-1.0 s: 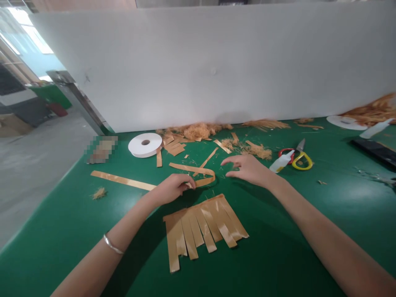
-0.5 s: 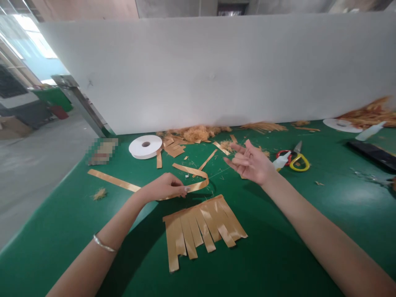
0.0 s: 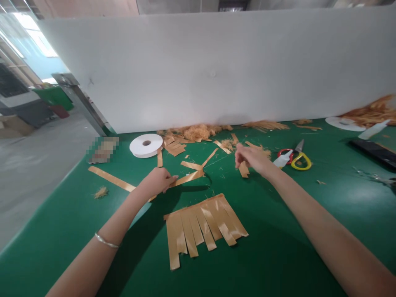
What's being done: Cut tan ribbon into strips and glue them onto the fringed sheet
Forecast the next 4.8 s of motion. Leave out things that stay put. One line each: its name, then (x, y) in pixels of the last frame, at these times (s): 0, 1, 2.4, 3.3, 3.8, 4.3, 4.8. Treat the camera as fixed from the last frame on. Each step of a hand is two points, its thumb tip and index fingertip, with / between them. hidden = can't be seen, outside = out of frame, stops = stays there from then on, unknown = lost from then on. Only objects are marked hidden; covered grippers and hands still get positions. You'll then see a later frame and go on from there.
long tan ribbon: (152, 197) (165, 195) (172, 184) (171, 190) (166, 193) stops
left hand: (178, 176)/(165, 191) (224, 188)/(219, 182) (197, 180)/(207, 176) (183, 191)/(189, 191) (179, 198)/(187, 196) (176, 197)/(193, 190) (174, 192)/(194, 179)
right hand: (236, 143)/(239, 160) (253, 132)/(238, 144) (233, 157)/(246, 165) (257, 138)/(253, 134) (244, 145)/(239, 136) (245, 143)/(234, 149) (248, 137)/(262, 154)

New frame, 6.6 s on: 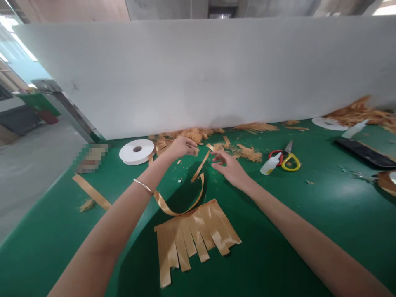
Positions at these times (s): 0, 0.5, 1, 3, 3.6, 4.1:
long tan ribbon: (159, 200) (159, 200) (140, 194) (164, 199) (164, 199) (143, 190)
left hand: (197, 152)/(199, 148) (176, 148)/(177, 147) (193, 206)/(191, 201) (200, 131)/(202, 132) (178, 166)/(181, 166) (181, 199)/(180, 206)
right hand: (212, 164)/(211, 154) (207, 135)/(204, 135) (206, 172)/(204, 171) (210, 139)/(203, 136) (197, 143)/(191, 133) (204, 174)/(205, 178)

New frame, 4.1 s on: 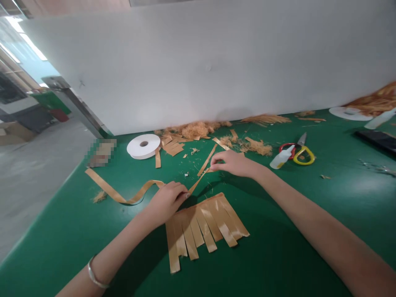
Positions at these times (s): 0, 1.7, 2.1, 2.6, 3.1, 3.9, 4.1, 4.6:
long tan ribbon: (150, 183) (149, 190) (147, 192) (141, 197) (166, 190) (168, 190) (174, 191) (173, 193)
red and yellow scissors: (299, 149) (297, 152) (302, 148) (312, 139) (280, 160) (243, 183) (238, 186) (237, 189)
left hand: (188, 193)/(187, 200) (208, 179)/(213, 171) (205, 177)/(209, 169) (201, 172)/(204, 164) (197, 167)/(201, 159) (199, 179)/(206, 162) (203, 184)/(213, 164) (204, 185)/(215, 165)
right hand: (210, 168)/(212, 172) (285, 138)/(295, 142) unknown

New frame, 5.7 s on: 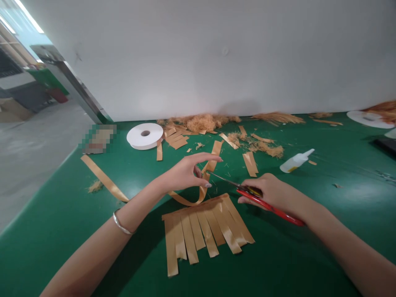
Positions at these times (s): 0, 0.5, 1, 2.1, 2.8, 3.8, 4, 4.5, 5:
long tan ribbon: (174, 196) (166, 200) (168, 215) (171, 198) (174, 198) (175, 201) (171, 200) (170, 204) (148, 197)
red and yellow scissors: (246, 191) (254, 175) (228, 162) (250, 171) (242, 189) (242, 189) (248, 186) (251, 164) (227, 162)
left hand: (210, 185)/(224, 160) (207, 169)/(204, 144) (214, 183)/(208, 170) (202, 170)/(204, 167) (206, 177)/(210, 168) (210, 181)/(214, 170) (208, 174)/(207, 159) (208, 179)/(200, 159) (213, 185)/(206, 175)
right hand: (238, 200)/(242, 197) (245, 184)/(247, 179) (210, 177)/(218, 165) (242, 181)/(248, 168) (236, 196)/(240, 192) (236, 196)/(241, 194) (242, 193)/(245, 191) (237, 177)/(240, 169) (212, 177)/(219, 165)

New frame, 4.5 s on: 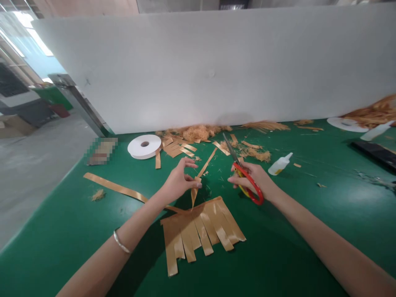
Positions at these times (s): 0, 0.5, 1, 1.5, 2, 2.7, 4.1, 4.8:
long tan ribbon: (168, 207) (149, 201) (153, 199) (147, 196) (164, 201) (166, 203) (174, 200) (173, 201)
red and yellow scissors: (239, 167) (218, 167) (226, 160) (248, 168) (240, 184) (237, 189) (236, 191) (236, 192)
left hand: (202, 183)/(195, 165) (206, 188)/(200, 179) (208, 192)/(210, 191) (198, 180)/(202, 172) (196, 178)/(199, 167) (199, 183)/(205, 172) (206, 183)/(213, 173) (206, 184)/(212, 173)
right hand: (227, 180)/(230, 173) (205, 180)/(211, 170) (215, 171)/(221, 163) (240, 177)/(241, 162) (234, 193)/(239, 187) (232, 200)/(235, 194) (230, 200)/(232, 196) (230, 200)/(233, 198)

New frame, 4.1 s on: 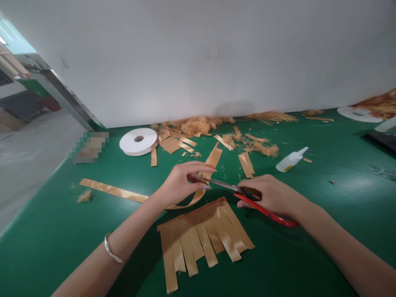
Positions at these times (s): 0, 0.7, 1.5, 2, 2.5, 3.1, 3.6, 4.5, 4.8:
long tan ribbon: (171, 206) (170, 207) (163, 211) (150, 199) (175, 209) (163, 203) (168, 203) (171, 208) (171, 208)
red and yellow scissors: (243, 192) (242, 194) (247, 164) (235, 154) (250, 141) (247, 178) (242, 192) stops
left hand: (209, 186)/(217, 174) (209, 187)/(216, 173) (203, 180)/(204, 151) (212, 185)/(206, 173) (210, 185)/(214, 182) (196, 174)/(203, 155) (201, 180)/(211, 167) (207, 186)/(218, 175) (207, 188)/(218, 175)
right hand: (237, 203)/(238, 197) (236, 204)/(239, 199) (232, 177)/(236, 166) (215, 169)/(224, 154) (230, 154)/(238, 142) (239, 188)/(242, 179) (236, 203)/(242, 198) (235, 203)/(238, 199) (236, 201)/(239, 199)

